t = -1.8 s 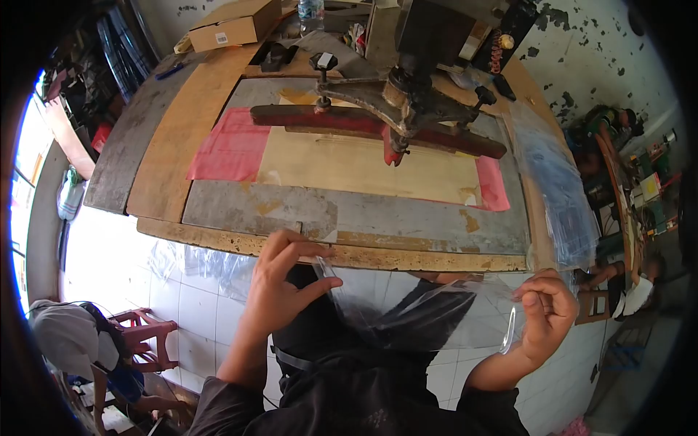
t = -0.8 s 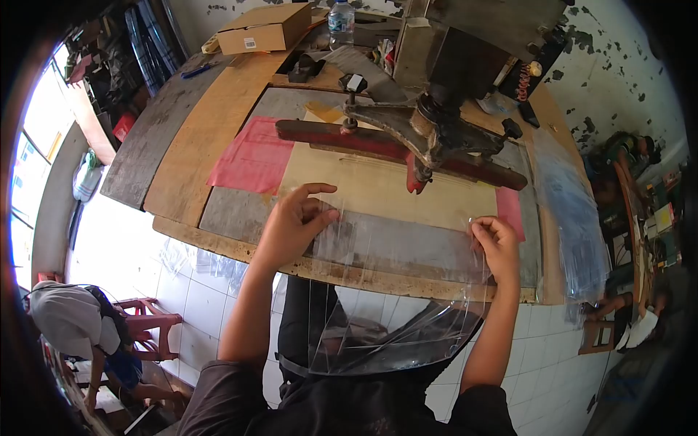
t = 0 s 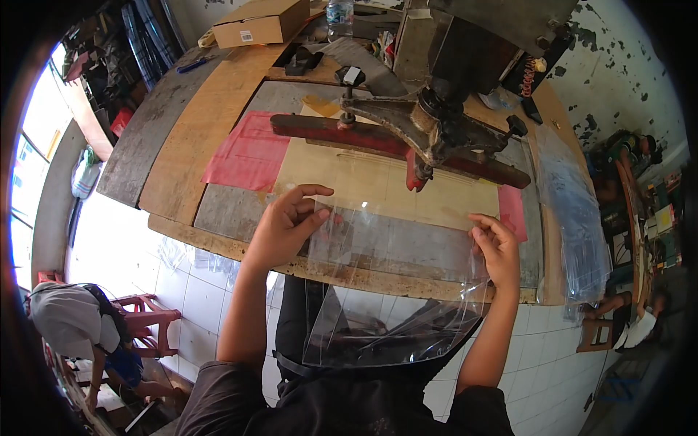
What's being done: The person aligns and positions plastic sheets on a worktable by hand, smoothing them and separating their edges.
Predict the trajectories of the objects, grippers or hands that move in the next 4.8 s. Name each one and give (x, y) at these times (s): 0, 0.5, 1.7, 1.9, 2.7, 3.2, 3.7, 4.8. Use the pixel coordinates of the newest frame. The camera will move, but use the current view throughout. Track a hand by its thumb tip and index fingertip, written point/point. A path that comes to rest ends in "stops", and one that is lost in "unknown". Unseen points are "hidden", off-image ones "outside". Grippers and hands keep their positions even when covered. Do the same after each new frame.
clear plastic sheet: (395, 286) (394, 286) (405, 302) (400, 302) (408, 303) (402, 298) (403, 301) (406, 291)
left hand: (325, 212)/(328, 196) (321, 212)/(324, 193) (279, 207)/(278, 181) (273, 209)/(274, 182) (278, 214)/(277, 188) (282, 214)/(282, 187) (275, 207)/(276, 180) (338, 197)/(328, 173)
right hand: (474, 230)/(470, 217) (476, 246)/(478, 236) (519, 256)/(519, 249) (509, 273)/(513, 261) (525, 246)/(525, 229) (516, 245)/(510, 246) (522, 246)/(519, 250) (482, 213)/(482, 212)

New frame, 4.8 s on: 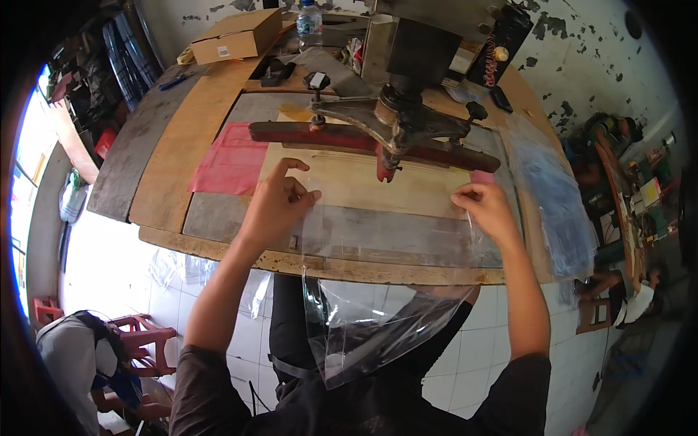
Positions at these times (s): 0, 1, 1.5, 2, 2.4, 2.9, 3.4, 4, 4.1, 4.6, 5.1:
clear plastic sheet: (387, 278) (383, 259) (383, 257) (384, 247) (387, 247) (390, 248) (386, 250) (387, 255) (387, 256) (389, 262) (402, 269)
left hand: (314, 193)/(304, 172) (316, 182)/(317, 174) (311, 185)/(320, 171) (313, 184)/(321, 170) (315, 183)/(322, 170) (316, 187)/(328, 176) (332, 228)/(324, 177) (333, 226)/(324, 178) (330, 216)/(323, 177) (321, 202)/(325, 173) (296, 197)/(294, 160)
right hand: (454, 198)/(454, 198) (443, 194)/(451, 195) (453, 209)/(445, 195) (452, 209)/(444, 189) (452, 209)/(447, 190) (450, 210)/(448, 193) (451, 210)/(446, 191) (446, 201)/(444, 183) (444, 198)/(445, 182) (458, 203)/(456, 198) (495, 206)/(494, 192)

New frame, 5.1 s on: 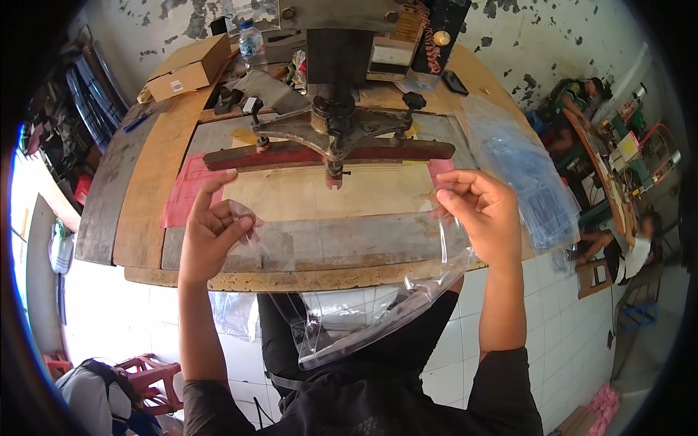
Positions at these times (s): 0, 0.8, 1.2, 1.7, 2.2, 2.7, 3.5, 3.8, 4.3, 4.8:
clear plastic sheet: (354, 272) (347, 279) (348, 279) (345, 277) (350, 275) (347, 272) (353, 266) (350, 263) stops
left hand: (247, 219)/(240, 185) (231, 218)/(231, 198) (230, 216)/(229, 196) (238, 210)/(232, 188) (241, 207)/(240, 190) (240, 204)/(241, 191) (272, 195)/(273, 185) (276, 194)/(277, 186) (273, 200)/(280, 191) (293, 240)/(277, 202)
right hand: (442, 194)/(439, 180) (451, 189)/(445, 184) (453, 186)/(446, 183) (449, 181)/(441, 183) (448, 181)/(441, 183) (446, 183)/(441, 185) (406, 188)/(408, 190) (403, 187)/(408, 183) (403, 186)/(404, 186) (412, 207)/(405, 187)

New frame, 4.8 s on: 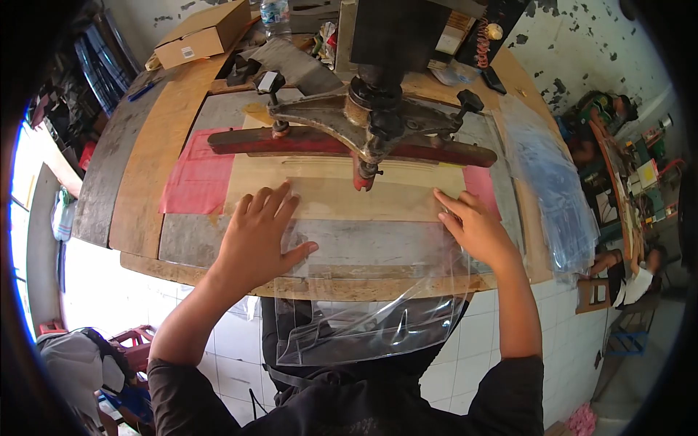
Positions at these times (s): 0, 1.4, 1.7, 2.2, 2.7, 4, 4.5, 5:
left hand: (308, 244)/(293, 198) (292, 239)/(283, 204) (289, 238)/(291, 208) (291, 239)/(297, 207) (294, 232)/(296, 200) (289, 235)/(287, 195) (295, 231)/(291, 196) (296, 225)/(291, 190)

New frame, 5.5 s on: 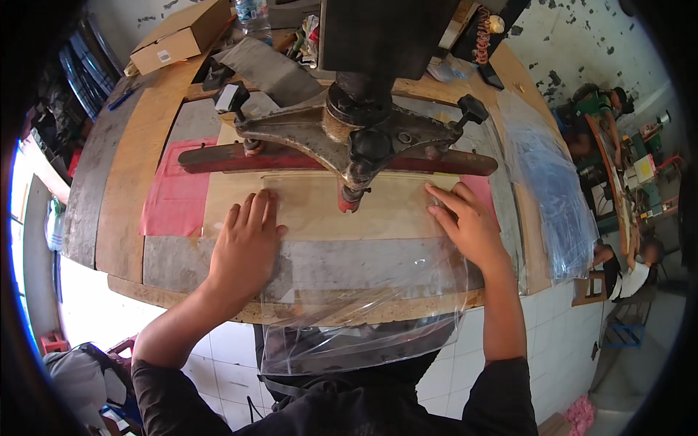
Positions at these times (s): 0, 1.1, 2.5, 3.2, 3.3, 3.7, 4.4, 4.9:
left hand: (279, 231)/(272, 194) (278, 230)/(269, 192) (279, 230)/(271, 196) (215, 269)/(217, 261) (209, 267)/(210, 264) stops
right hand: (433, 211)/(430, 187) (431, 210)/(428, 184) (432, 210)/(432, 185) (479, 247)/(475, 230) (481, 246)/(475, 231) (480, 247)/(474, 237) stops

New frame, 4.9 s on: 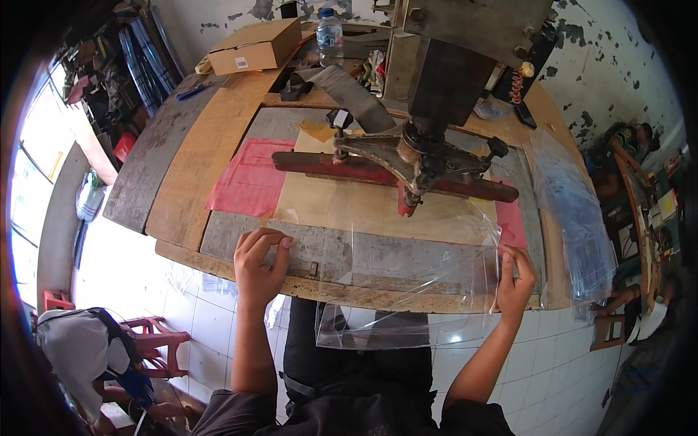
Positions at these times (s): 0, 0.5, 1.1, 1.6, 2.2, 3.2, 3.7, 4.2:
clear plastic sheet: (409, 270) (409, 271) (409, 271) (411, 273) (411, 273) (413, 269) (413, 260) (402, 285)
right hand: (507, 252)/(503, 248) (509, 252)/(504, 250) (515, 256)/(508, 253) (516, 257)/(509, 256) (517, 258)/(509, 258) (513, 257)/(507, 256) (511, 234)/(499, 226) (502, 263)/(499, 246)

